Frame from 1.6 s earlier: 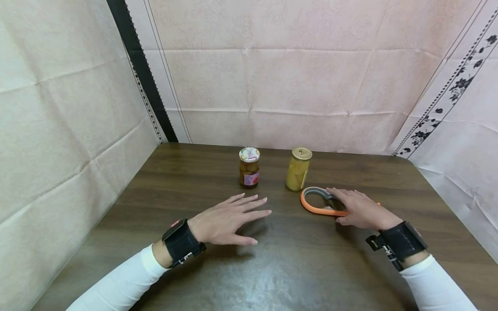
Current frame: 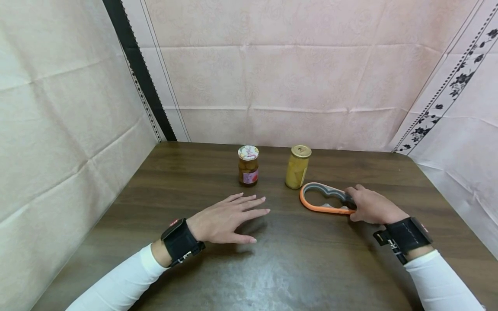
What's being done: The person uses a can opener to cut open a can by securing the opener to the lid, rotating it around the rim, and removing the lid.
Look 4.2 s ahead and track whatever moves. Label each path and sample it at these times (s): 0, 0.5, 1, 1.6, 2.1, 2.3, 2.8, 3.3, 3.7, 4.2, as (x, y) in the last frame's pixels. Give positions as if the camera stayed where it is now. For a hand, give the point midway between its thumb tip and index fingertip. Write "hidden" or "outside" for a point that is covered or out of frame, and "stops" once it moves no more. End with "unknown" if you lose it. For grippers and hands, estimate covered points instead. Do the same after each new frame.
orange and gray jar opener: (333, 200) (332, 197) (330, 199) (328, 204) (322, 200) (320, 202) (319, 204) (317, 206) stops
right hand: (345, 205) (346, 206) (343, 211) (340, 204) (336, 203) (336, 202) (335, 203) (334, 203) stops

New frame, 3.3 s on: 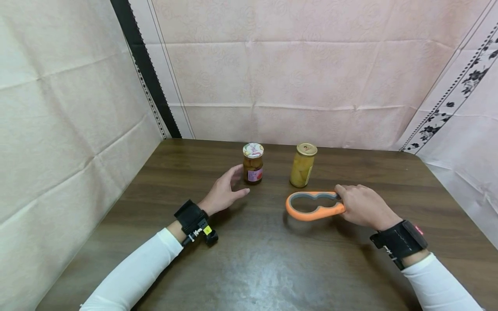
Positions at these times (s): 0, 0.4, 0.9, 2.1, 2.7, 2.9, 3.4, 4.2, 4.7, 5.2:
small glass jar with patterned white lid: (253, 164) (253, 164) (253, 164) (253, 163) (252, 166) (252, 167) (252, 170) (252, 174) (254, 177) (257, 182)
left hand: (244, 177) (245, 171) (248, 163) (255, 160) (256, 163) (256, 165) (256, 169) (258, 175) (260, 180) (263, 185)

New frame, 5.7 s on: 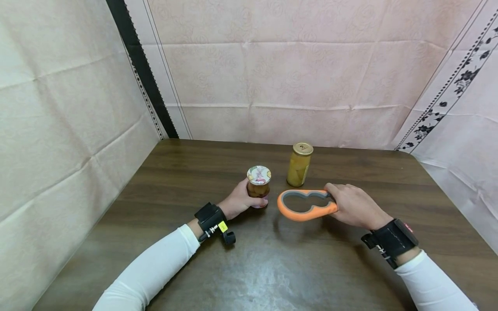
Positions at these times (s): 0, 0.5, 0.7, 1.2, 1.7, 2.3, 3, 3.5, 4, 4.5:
orange and gray jar opener: (314, 204) (314, 204) (314, 204) (311, 206) (309, 207) (306, 207) (298, 205) (290, 203) (287, 206) (284, 205)
small glass jar with patterned white lid: (258, 187) (261, 190) (262, 191) (266, 197) (270, 202) (274, 207) (279, 213) (281, 212) stops
left hand: (265, 191) (268, 195) (268, 196) (273, 202) (277, 207) (282, 211) (296, 210) (294, 209) (294, 213) (294, 215)
right hand: (328, 203) (325, 201) (324, 200) (322, 199) (321, 199) (319, 198) (313, 196) (307, 193) (306, 193) (302, 193)

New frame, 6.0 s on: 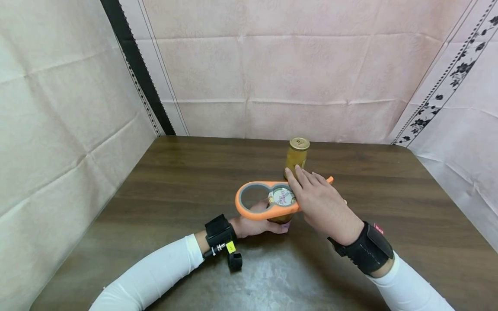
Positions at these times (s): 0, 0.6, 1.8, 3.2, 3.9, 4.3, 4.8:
right hand: (296, 185) (294, 186) (301, 195) (303, 199) (302, 202) stops

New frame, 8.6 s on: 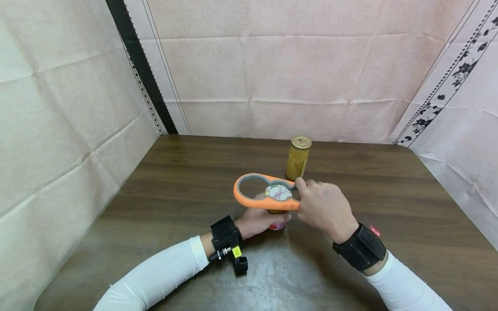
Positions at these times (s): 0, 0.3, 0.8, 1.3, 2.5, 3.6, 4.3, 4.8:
left hand: (291, 210) (291, 210) (291, 212) (289, 203) (289, 203) (288, 201) (282, 195) (282, 196)
right hand: (302, 193) (302, 193) (303, 194) (302, 193) (297, 187) (293, 183) (289, 181) (286, 181)

